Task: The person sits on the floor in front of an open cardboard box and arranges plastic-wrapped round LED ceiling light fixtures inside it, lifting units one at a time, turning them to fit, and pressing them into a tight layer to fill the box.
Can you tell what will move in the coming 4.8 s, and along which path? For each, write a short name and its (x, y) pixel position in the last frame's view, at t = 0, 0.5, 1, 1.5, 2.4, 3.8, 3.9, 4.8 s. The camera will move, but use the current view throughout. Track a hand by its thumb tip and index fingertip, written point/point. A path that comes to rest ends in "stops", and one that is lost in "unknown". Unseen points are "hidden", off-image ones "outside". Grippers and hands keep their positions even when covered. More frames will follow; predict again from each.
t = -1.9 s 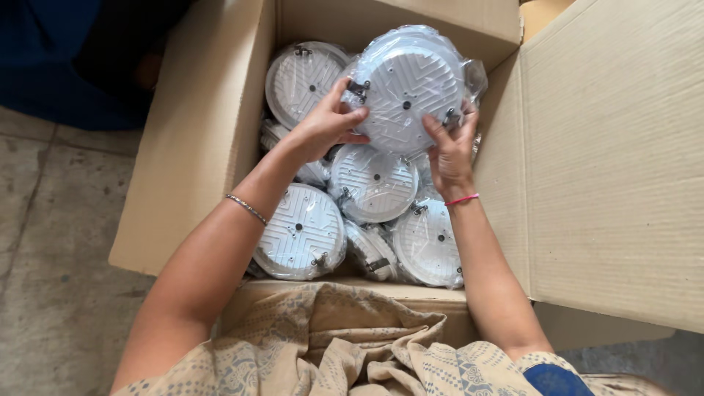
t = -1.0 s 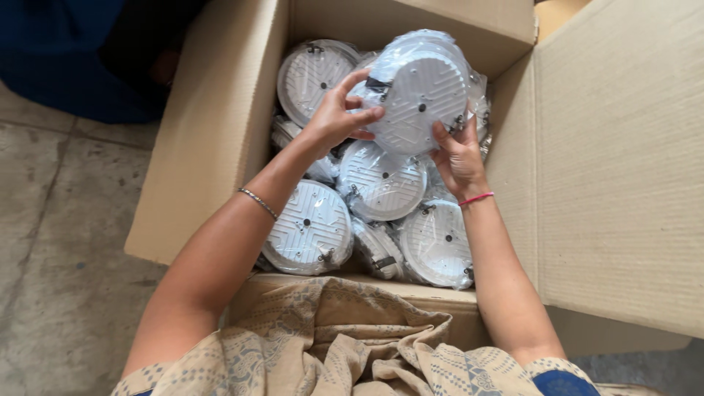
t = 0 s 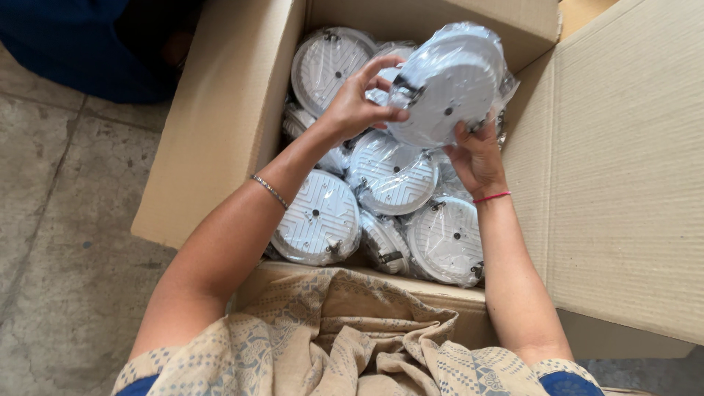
plastic-wrapped round LED fixture: (449, 90) (390, 113) (335, 149) (331, 148) (328, 143) (342, 146) stops
plastic-wrapped round LED fixture: (391, 68) (391, 68) (391, 68) (391, 68) (391, 68) (414, 84) (414, 83) (403, 102)
left hand: (411, 117)/(405, 59) (328, 6)/(345, 22) (371, 111)/(345, 84) (355, 93)/(328, 85) (345, 86)/(317, 91) (354, 95)/(326, 99) (352, 93)/(324, 99) (358, 95)/(329, 87)
right hand: (457, 125)/(475, 92) (423, 122)/(419, 106) (355, 138)/(358, 120) (352, 145)/(357, 135) (348, 137)/(348, 130) (429, 85)/(456, 85) (416, 82)/(451, 74) (419, 98)/(437, 91)

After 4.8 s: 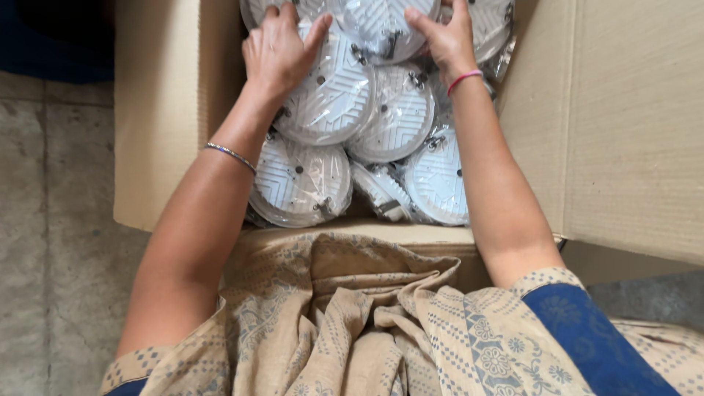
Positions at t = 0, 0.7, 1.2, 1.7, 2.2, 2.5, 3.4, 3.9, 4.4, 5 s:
plastic-wrapped round LED fixture: (323, 88) (325, 90) (323, 87) (338, 95) stops
plastic-wrapped round LED fixture: (383, 17) (383, 26) (365, 9) stops
plastic-wrapped round LED fixture: hidden hidden hidden hidden outside outside (479, 75) (482, 81) (478, 88) (476, 85)
left hand: (328, 18)/(296, 14) (331, 14)/(300, 23) (332, 12)/(300, 13) (344, 25)/(314, 40) (346, 32)/(321, 48) (350, 32)/(326, 46) (348, 34)/(323, 49) (351, 32)/(324, 46) (348, 30)/(316, 42) (346, 28)/(317, 37)
right hand: (405, 8)/outside outside/(448, 4) (357, 80)/(377, 86) (370, 85)/(390, 91) outside outside (515, 81)/(490, 75) (507, 106)/(516, 105) (438, 47)/(452, 35) (466, 24)/(478, 17)

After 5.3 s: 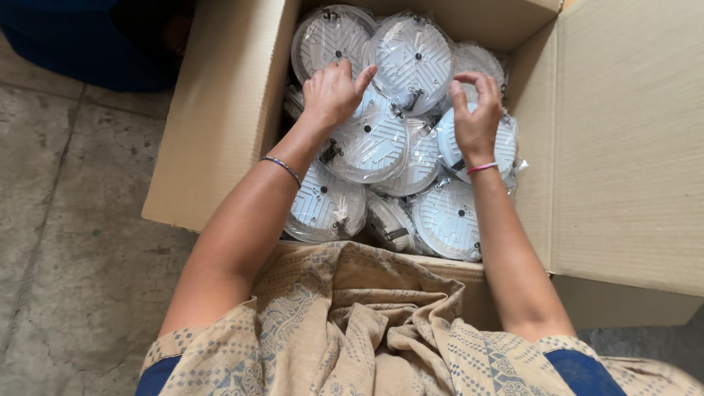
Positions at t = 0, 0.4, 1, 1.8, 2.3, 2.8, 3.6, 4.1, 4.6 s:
plastic-wrapped round LED fixture: hidden hidden outside (413, 32) hidden hidden outside stops
left hand: (374, 68)/(347, 78) (377, 62)/(355, 60) outside/(335, 1) (363, 17)/(374, 4) unknown
right hand: (455, 84)/(457, 81) (433, 97)/(434, 92) outside (454, 26)/outside (399, 153)/(410, 149) (372, 156)/(394, 134) (410, 46)/(448, 37) (365, 69)/(375, 29) (351, 85)/(361, 41)

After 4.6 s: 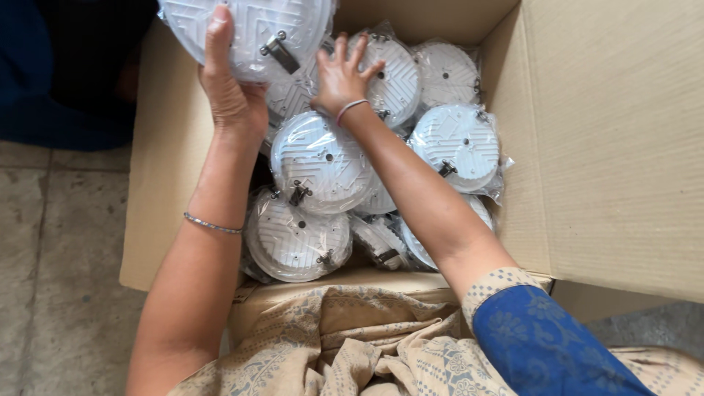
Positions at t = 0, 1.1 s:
plastic-wrapped round LED fixture: (251, 26) (260, 66)
left hand: (221, 23)/(231, 6) (212, 35)/(227, 37)
right hand: (320, 104)/(323, 56) (293, 234)/(291, 223)

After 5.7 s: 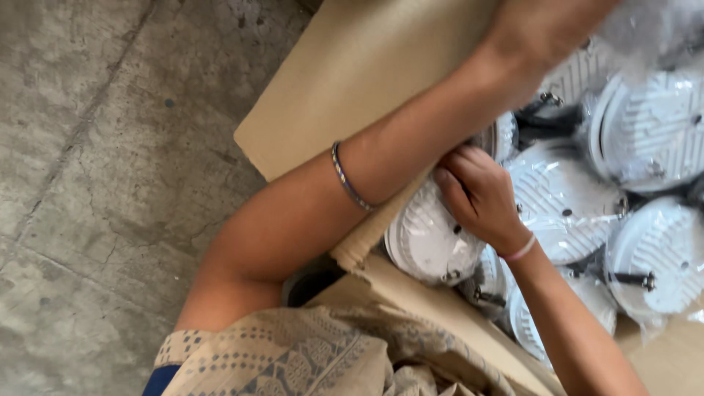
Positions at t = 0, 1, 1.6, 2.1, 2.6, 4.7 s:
plastic-wrapped round LED fixture: (655, 27) (662, 13) (671, 50) (670, 55) (670, 45) (563, 65)
plastic-wrapped round LED fixture: (497, 137) hidden (490, 147) (477, 131) (474, 131) (447, 110)
left hand: outside outside outside (658, 1)/(612, 5) outside outside/(530, 5)
right hand: (442, 171)/(437, 163) (414, 185)/(414, 180) (397, 144)/(394, 137) (379, 153)/(374, 142) (389, 143)/(388, 115) (488, 131)/(484, 95)

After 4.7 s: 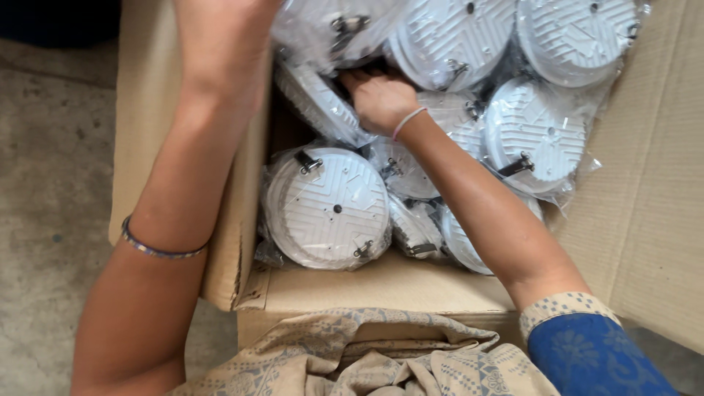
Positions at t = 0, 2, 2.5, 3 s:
plastic-wrapped round LED fixture: (336, 22) hidden hidden outside
plastic-wrapped round LED fixture: (319, 101) (360, 117) (358, 113) (362, 121)
right hand: (363, 100)/(343, 71) (363, 91)/(356, 77) (361, 77)/(346, 63) (364, 92)/(354, 73)

